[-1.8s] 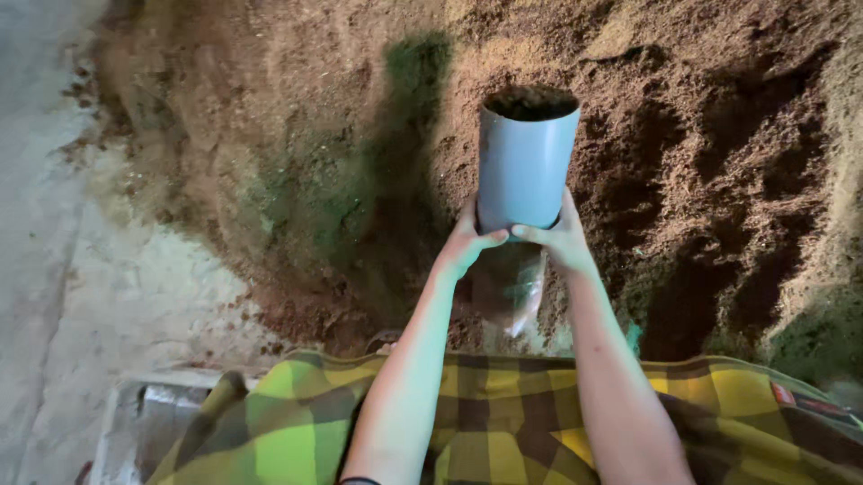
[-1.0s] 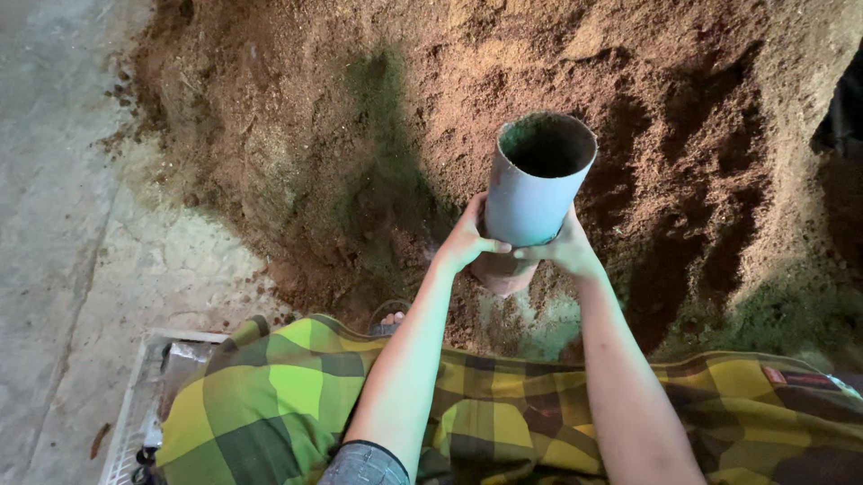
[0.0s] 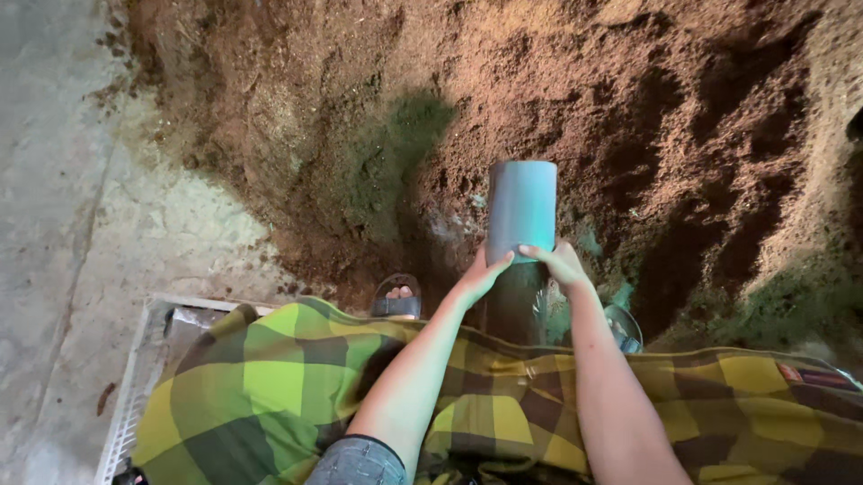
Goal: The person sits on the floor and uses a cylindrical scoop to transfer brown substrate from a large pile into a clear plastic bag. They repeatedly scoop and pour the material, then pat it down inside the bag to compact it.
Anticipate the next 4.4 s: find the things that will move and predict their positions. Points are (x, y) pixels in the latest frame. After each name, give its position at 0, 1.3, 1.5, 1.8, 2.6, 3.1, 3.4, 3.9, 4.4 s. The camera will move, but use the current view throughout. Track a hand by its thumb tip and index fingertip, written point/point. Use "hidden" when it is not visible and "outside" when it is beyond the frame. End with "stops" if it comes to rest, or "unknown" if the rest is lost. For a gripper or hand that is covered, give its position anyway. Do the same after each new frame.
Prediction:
gray cylindrical pipe scoop: (522, 212) (472, 169) (473, 169) (471, 169) (529, 154) (535, 167) (553, 165) (579, 136) (558, 145)
clear plastic bag: (516, 304) (485, 252) (484, 252) (483, 251) (504, 243) (507, 251) (506, 252) (513, 237) (514, 236)
left hand: (522, 248)/(494, 236) (468, 192)/(454, 201) (472, 196)/(460, 207) (467, 202)/(457, 208) (503, 228)/(485, 179) (513, 247)/(488, 177) (526, 251)/(498, 180) (511, 209)/(483, 189) (493, 206)/(497, 210)
right hand: (511, 249)/(527, 245) (457, 197)/(486, 196) (457, 196)/(486, 194) (456, 197)/(482, 192) (505, 224)/(551, 160) (510, 229)/(562, 167) (525, 220)/(574, 162) (549, 166)/(585, 145) (524, 199)/(582, 147)

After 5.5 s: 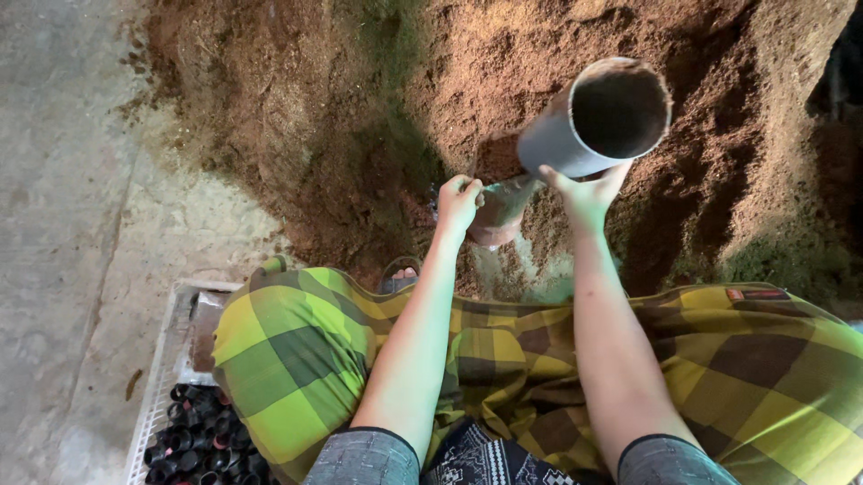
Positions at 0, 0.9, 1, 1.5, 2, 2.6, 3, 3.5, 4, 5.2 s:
gray cylindrical pipe scoop: (595, 124) (622, 145) (644, 152) (565, 188) (542, 157) stops
clear plastic bag: (503, 197) (503, 189) (500, 186) (498, 181) (497, 181) (501, 189) (512, 191) (521, 217) (525, 218) (513, 242)
left hand: (478, 181)/(481, 187) (481, 179)/(483, 184) (476, 179)/(478, 184) (472, 184)/(475, 190) (474, 178)/(476, 185) (483, 157)/(476, 165) (486, 172)/(477, 189) (499, 209)/(494, 217) (502, 203)/(493, 218) (495, 233)/(471, 236)
right hand: (536, 164)/(618, 126) (566, 166)/(647, 167) (586, 163)/(654, 174) (549, 187)/(585, 202) (525, 166)/(531, 187) (544, 189)/(535, 197) (559, 182)/(553, 189) (542, 204)/(559, 213) (563, 206)/(563, 214) (535, 241)/(548, 251)

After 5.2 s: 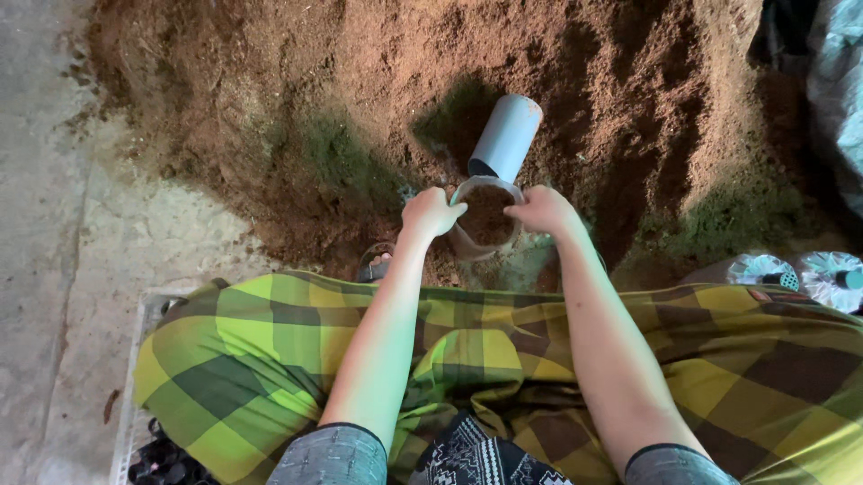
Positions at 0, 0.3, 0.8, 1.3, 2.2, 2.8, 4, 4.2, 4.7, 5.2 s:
clear plastic bag: (485, 217) (485, 212) (487, 213) (493, 195) (492, 190) (483, 198) (477, 207) (476, 211) (480, 193) (476, 207)
left hand: (467, 209)/(444, 215) (463, 197)/(456, 215) (470, 209)/(445, 208) (464, 182)/(457, 203) (461, 182)/(450, 203) (449, 185)/(452, 197) (458, 195)/(437, 213) (456, 210)/(448, 213) (455, 179)/(446, 200) (452, 201)/(449, 215)
right hand: (507, 214)/(521, 223) (517, 197)/(518, 205) (504, 211)/(523, 220) (545, 179)/(544, 192) (533, 173)/(539, 186) (519, 186)/(521, 196) (505, 197)/(523, 214) (493, 206)/(508, 220) (525, 180)/(533, 195) (505, 200)/(510, 207)

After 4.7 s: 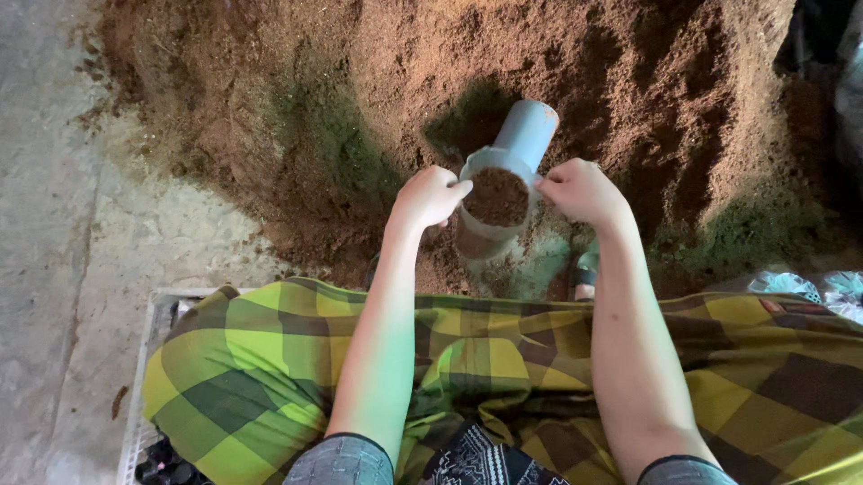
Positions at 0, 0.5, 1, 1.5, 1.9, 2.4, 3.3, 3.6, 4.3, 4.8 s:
clear plastic bag: (494, 203) (488, 216) (489, 211) (493, 209) (492, 216) (496, 205) (495, 205) (493, 223) (491, 216) (498, 209)
left hand: (468, 189)/(458, 209) (464, 209)/(460, 223) (469, 181)/(456, 209) (468, 198)/(466, 210) (479, 192)/(446, 213) (467, 192)/(465, 207) (466, 192)/(457, 210) (479, 203)/(446, 219) (473, 193)/(446, 206) (473, 205)/(465, 223)
right hand: (539, 190)/(547, 206) (517, 209)/(522, 217) (534, 191)/(554, 209) (527, 202)/(527, 211) (531, 197)/(550, 217) (542, 195)/(538, 204) (547, 198)/(552, 210) (521, 206)/(544, 223) (533, 197)/(554, 214) (538, 202)/(539, 210)

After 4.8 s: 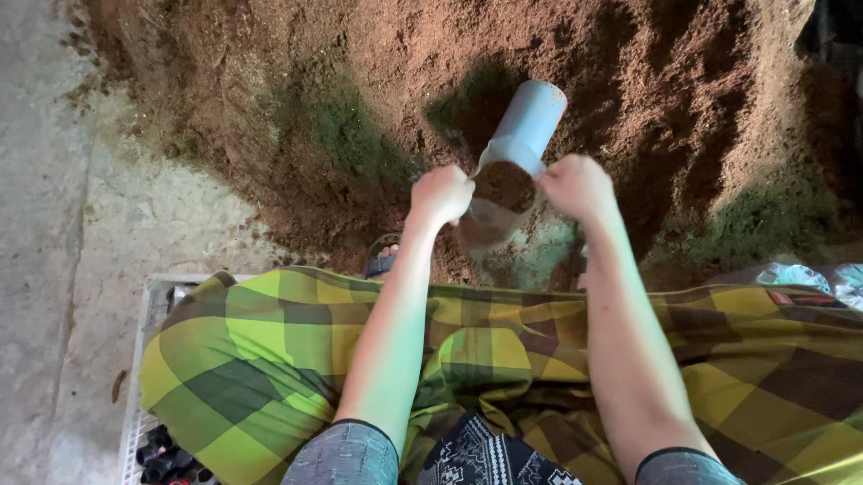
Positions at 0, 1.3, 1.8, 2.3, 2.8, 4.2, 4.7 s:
left hand: (476, 188)/(466, 207) (469, 162)/(445, 180) (471, 173)/(462, 183) (476, 201)/(453, 208) (461, 178)/(455, 199) (469, 188)/(461, 206) (483, 191)/(452, 207)
right hand: (543, 185)/(543, 194) (533, 179)/(550, 199) (545, 176)/(544, 190) (516, 196)/(533, 211) (550, 171)/(550, 188) (532, 197)/(535, 205) (528, 185)/(550, 201)

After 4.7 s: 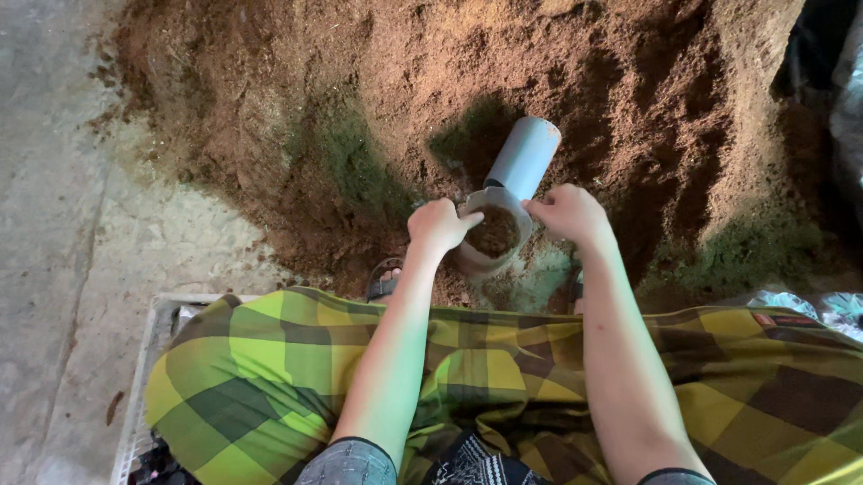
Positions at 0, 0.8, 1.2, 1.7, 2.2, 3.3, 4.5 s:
left hand: (482, 218)/(453, 232) (480, 213)/(451, 231) (466, 206)/(461, 223) (473, 223)/(458, 243) (481, 197)/(459, 214) (472, 222)/(463, 236) (481, 204)/(451, 221)
right hand: (524, 213)/(545, 228) (521, 218)/(539, 235) (534, 215)/(532, 229) (510, 228)/(531, 245) (539, 214)/(548, 230) (517, 232)/(524, 244) (536, 218)/(550, 235)

